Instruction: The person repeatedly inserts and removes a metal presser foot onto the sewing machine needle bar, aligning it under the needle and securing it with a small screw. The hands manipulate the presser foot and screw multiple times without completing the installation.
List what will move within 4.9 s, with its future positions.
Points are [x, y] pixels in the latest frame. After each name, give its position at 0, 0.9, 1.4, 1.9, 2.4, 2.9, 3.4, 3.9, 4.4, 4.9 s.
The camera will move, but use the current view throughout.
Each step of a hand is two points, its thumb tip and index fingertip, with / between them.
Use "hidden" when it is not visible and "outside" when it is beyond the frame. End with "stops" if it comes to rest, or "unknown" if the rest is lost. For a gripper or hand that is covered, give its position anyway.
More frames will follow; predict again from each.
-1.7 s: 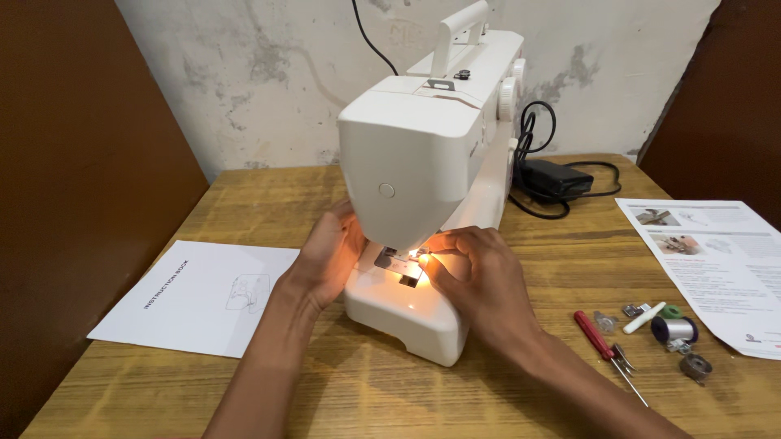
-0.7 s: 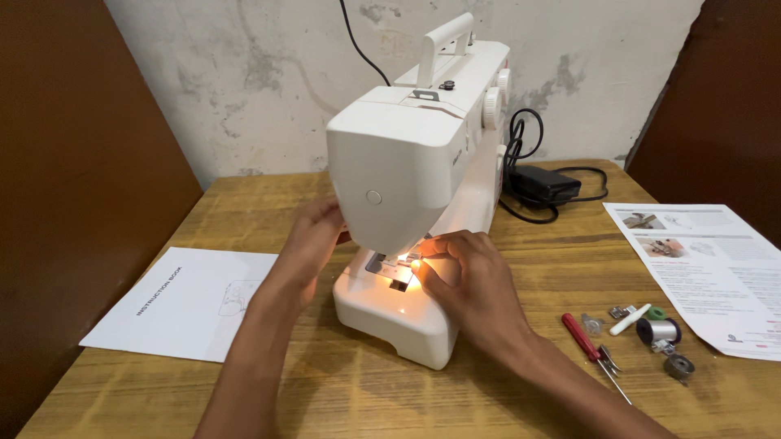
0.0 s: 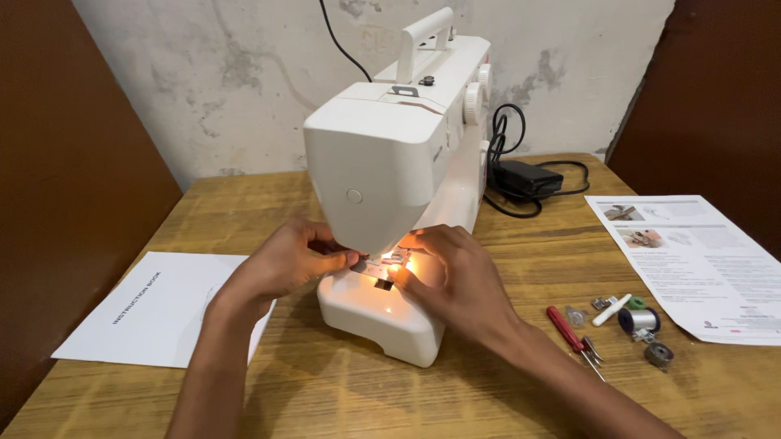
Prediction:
left hand: [354, 261]/[356, 257] [358, 262]/[354, 251] [361, 263]/[355, 250] [360, 263]/[357, 245] [358, 262]/[357, 247] [352, 251]/[352, 231] [351, 247]/[353, 232] [352, 249]/[352, 237] [349, 253]/[351, 242] [355, 244]/[360, 234]

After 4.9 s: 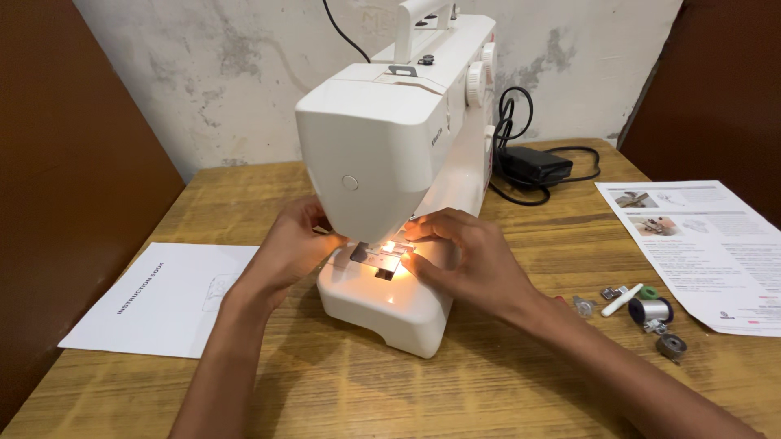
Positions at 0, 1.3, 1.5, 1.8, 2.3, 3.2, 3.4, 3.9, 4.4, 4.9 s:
wide metal presser foot: [400, 246] [403, 247] [404, 247] [411, 237] [417, 223] hidden hidden hidden [431, 196] [431, 196]
left hand: [358, 234]/[363, 223] [358, 233]/[360, 226] [359, 233]/[360, 227] [361, 233]/[364, 226] [360, 235]/[367, 221] [363, 236]/[368, 222] [361, 234]/[366, 224] [361, 235]/[366, 224] [359, 237]/[363, 225] [345, 222]/[355, 214]
right hand: [410, 262]/[412, 233] [418, 261]/[427, 246] [417, 261]/[426, 243] [422, 253]/[431, 237] [418, 238]/[434, 228] [437, 206]/[441, 192] [437, 208]/[439, 196] [435, 205]/[444, 191] [445, 210]/[455, 189] [560, 245]/[558, 234]

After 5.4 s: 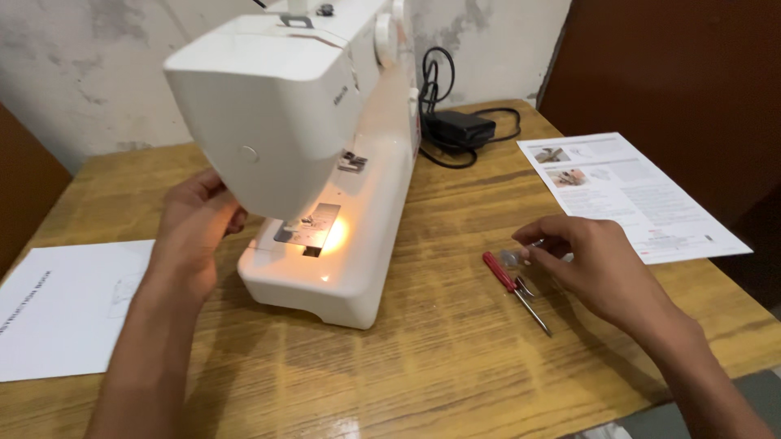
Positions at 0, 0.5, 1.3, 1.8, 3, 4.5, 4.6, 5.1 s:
narrow metal presser foot: [524, 285] [524, 285] [526, 276] [499, 216] [318, 220] [307, 227] stops
left hand: [252, 186]/[257, 185] [253, 184]/[258, 187] [258, 186]/[265, 186] [261, 189]/[268, 187] [273, 212]/[278, 201] [296, 233]/[271, 235] stops
right hand: [520, 249]/[520, 239] [525, 288]/[533, 282] [529, 289]/[533, 280] [513, 228]/[505, 210] [342, 225]/[333, 212] [325, 235]/[327, 201] [322, 235]/[328, 202] [325, 232]/[333, 201]

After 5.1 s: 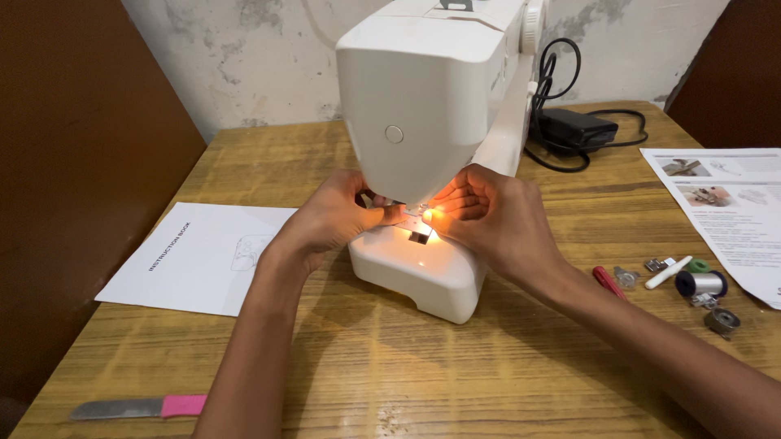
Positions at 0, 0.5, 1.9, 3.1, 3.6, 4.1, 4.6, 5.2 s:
left hand: [404, 216]/[377, 213] [402, 216]/[382, 213] [405, 217]/[378, 215] [388, 197]/[386, 194] [389, 197]/[390, 184] [389, 196]/[391, 183] [387, 198]/[385, 193] [391, 197]/[389, 195]

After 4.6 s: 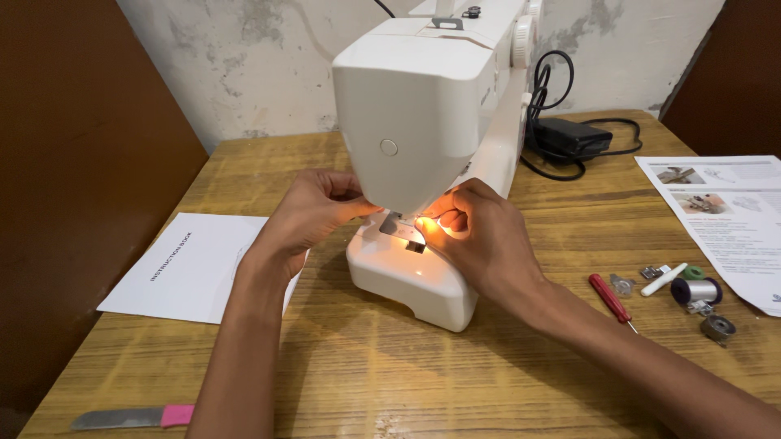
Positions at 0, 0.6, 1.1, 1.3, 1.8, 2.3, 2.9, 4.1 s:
left hand: [383, 207]/[380, 203] [386, 206]/[384, 205] [382, 205]/[382, 202] [380, 206]/[383, 199] [386, 203]/[386, 198] [379, 200]/[382, 191] [378, 208]/[385, 197] [356, 167]/[362, 175]
right hand: [422, 231]/[435, 214] [423, 232]/[434, 214] [420, 238]/[438, 206] [426, 237]/[438, 200] [429, 235]/[439, 212] [444, 223]/[449, 200] [463, 193]/[464, 185] [464, 190]/[464, 181]

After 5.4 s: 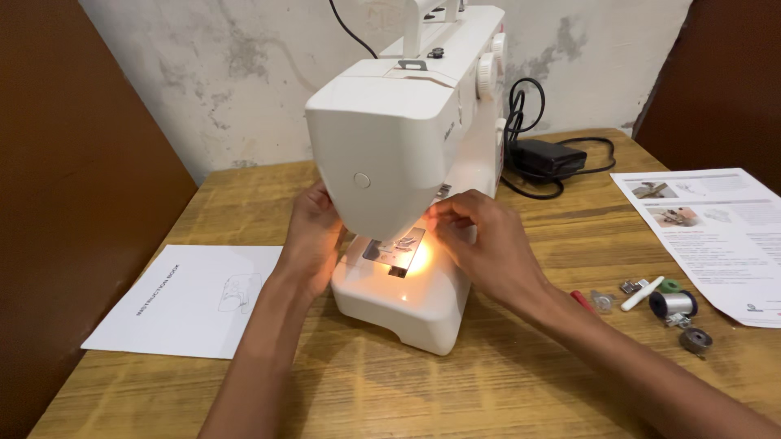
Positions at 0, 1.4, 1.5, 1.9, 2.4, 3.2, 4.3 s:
left hand: [365, 195]/[365, 192] [386, 191]/[376, 165] [385, 196]/[371, 163] [386, 194]/[370, 159] [374, 192]/[363, 162] [369, 211]/[374, 210] [371, 216]/[374, 221]
right hand: [437, 224]/[434, 212] [417, 232]/[415, 208] [417, 232]/[417, 210] [416, 231]/[417, 212] [415, 232]/[418, 215] [414, 231]/[416, 214] [420, 240]/[416, 225]

